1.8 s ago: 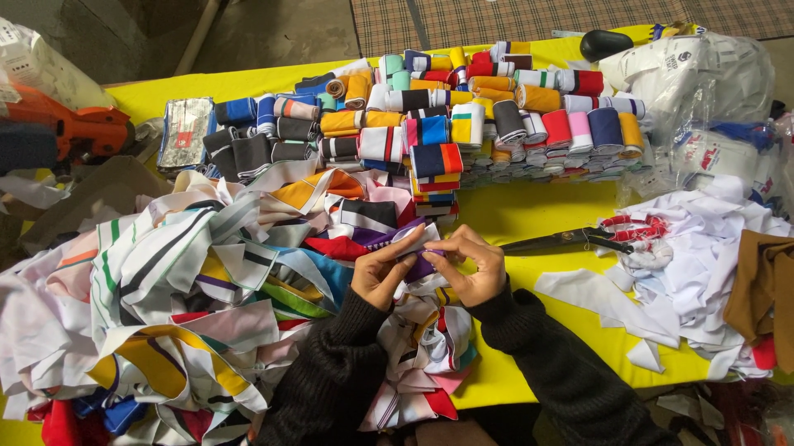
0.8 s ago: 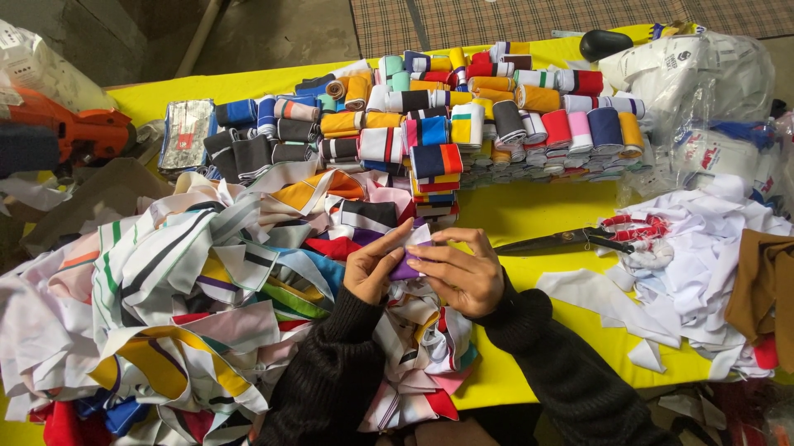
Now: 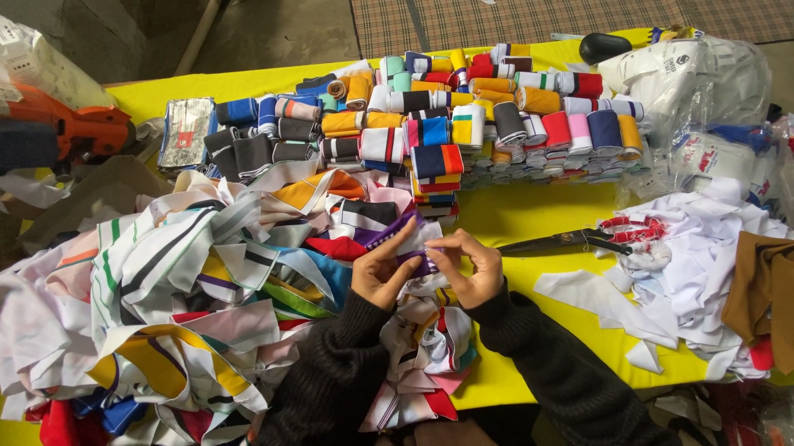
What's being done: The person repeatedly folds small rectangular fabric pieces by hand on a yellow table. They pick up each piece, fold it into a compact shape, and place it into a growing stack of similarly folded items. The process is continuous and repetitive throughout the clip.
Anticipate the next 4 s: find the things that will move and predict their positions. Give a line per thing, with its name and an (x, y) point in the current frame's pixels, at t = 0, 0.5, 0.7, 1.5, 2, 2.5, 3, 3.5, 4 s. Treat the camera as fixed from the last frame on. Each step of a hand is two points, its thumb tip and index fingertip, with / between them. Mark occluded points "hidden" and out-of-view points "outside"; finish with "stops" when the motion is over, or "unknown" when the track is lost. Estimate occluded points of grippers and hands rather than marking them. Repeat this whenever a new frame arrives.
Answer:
purple and white fabric strip: (416, 251) (412, 256) (431, 263) (413, 252) (414, 255) (406, 272) (402, 271) (420, 254) (413, 257)
left hand: (418, 257)/(410, 216) (397, 268)/(399, 216) (386, 264)/(390, 220) (400, 252)/(393, 217) (402, 252)/(398, 221) (392, 248)/(387, 219) (393, 245)/(404, 215) (411, 258)/(417, 220) (400, 249)/(408, 215)
right hand: (430, 253)/(427, 245) (433, 249)/(428, 255) (453, 236)/(448, 246) (423, 256)/(431, 235) (420, 265)/(409, 265) (414, 276)/(404, 280) (412, 275)/(401, 278) (419, 261)/(414, 254) (427, 252)/(420, 245)

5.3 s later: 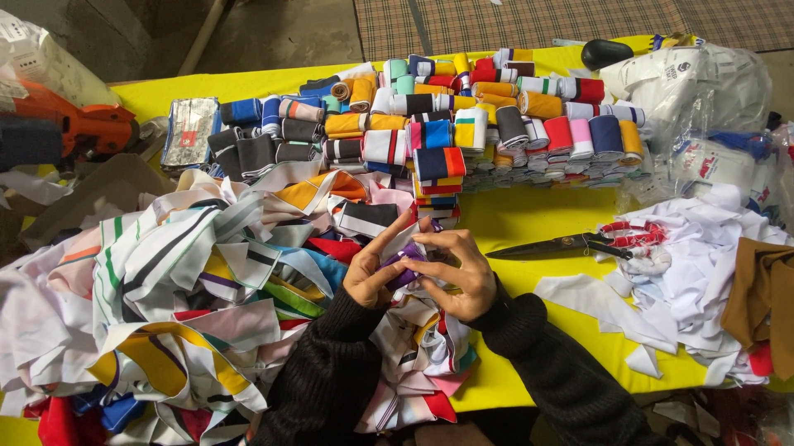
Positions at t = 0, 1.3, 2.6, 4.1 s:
right hand: (418, 275)/(407, 265) (427, 258)/(426, 250) (428, 256)/(421, 248) (429, 257)/(420, 246)

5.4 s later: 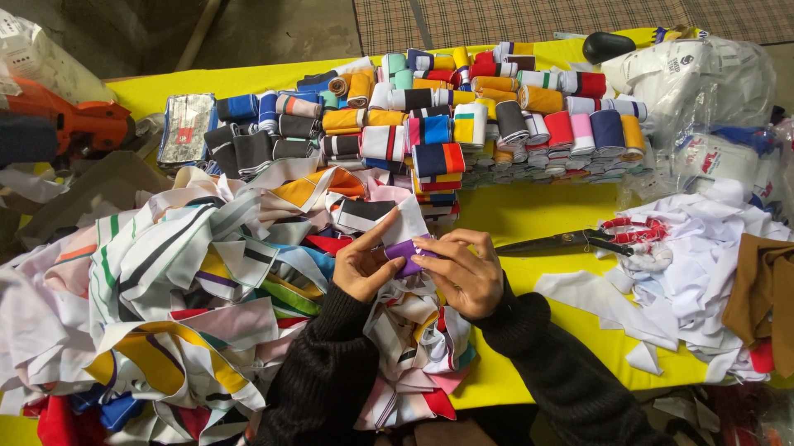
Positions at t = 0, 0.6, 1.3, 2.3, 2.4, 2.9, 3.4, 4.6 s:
left hand: (403, 260)/(390, 209) (401, 258)/(397, 216) (411, 258)/(419, 226) (411, 262)/(407, 217) (410, 261)/(406, 215) (404, 254)/(404, 217) (403, 257)/(410, 216) (418, 251)/(409, 207)
right hand: (423, 265)/(415, 261) (420, 278)/(409, 273) (426, 258)/(420, 250) (421, 259)/(422, 244) (422, 259)/(422, 244) (422, 266)/(413, 257) (422, 272)/(412, 269) (433, 254)/(437, 245)

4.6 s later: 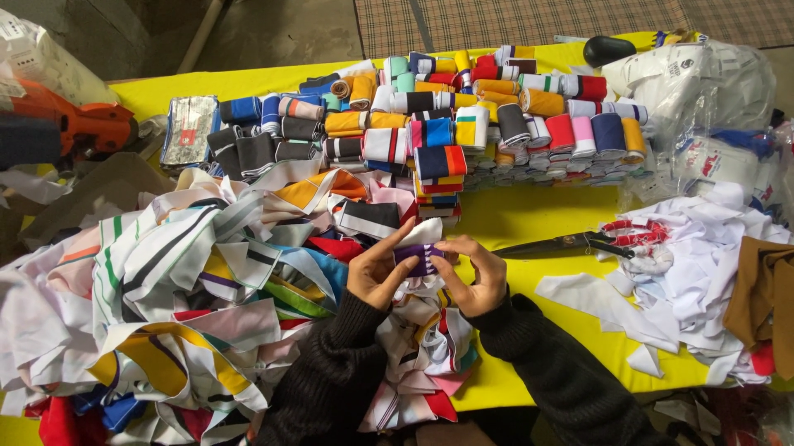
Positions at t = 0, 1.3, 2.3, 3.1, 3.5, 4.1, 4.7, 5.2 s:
purple and white fabric strip: (418, 256) (441, 262) (421, 248) (473, 121) stops
left hand: (420, 254)/(412, 210) (425, 265)/(431, 258) (419, 259)/(418, 250) (404, 248)/(403, 225) (403, 248)/(405, 227) (396, 245)/(399, 225) (389, 242)/(389, 225) (376, 244)/(380, 236)
right hand: (436, 257)/(440, 248) (452, 247)/(452, 238) (429, 263)/(438, 244) (484, 124)/(480, 109) (481, 129)/(482, 98) (476, 156)/(482, 155) (433, 250)/(440, 249) (427, 262)/(435, 246)

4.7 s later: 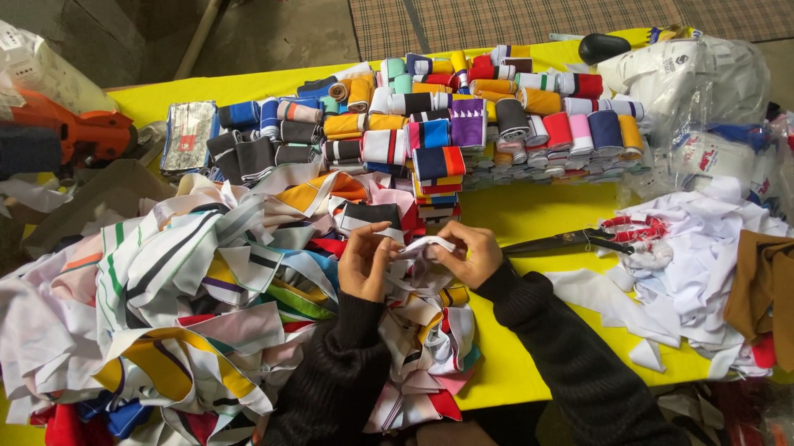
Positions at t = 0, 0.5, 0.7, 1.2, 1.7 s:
black and white fabric strip: (370, 217) (375, 231) (398, 245) (434, 255) (463, 246)
left hand: (388, 242)/(387, 224) (375, 243)/(379, 236) (417, 265)/(425, 259) (394, 250)/(403, 242) (428, 270)/(431, 243)
right hand: (432, 249)/(439, 248) (426, 261)/(433, 245) (413, 278)/(415, 235) (482, 240)/(469, 259) (495, 230)/(470, 238)

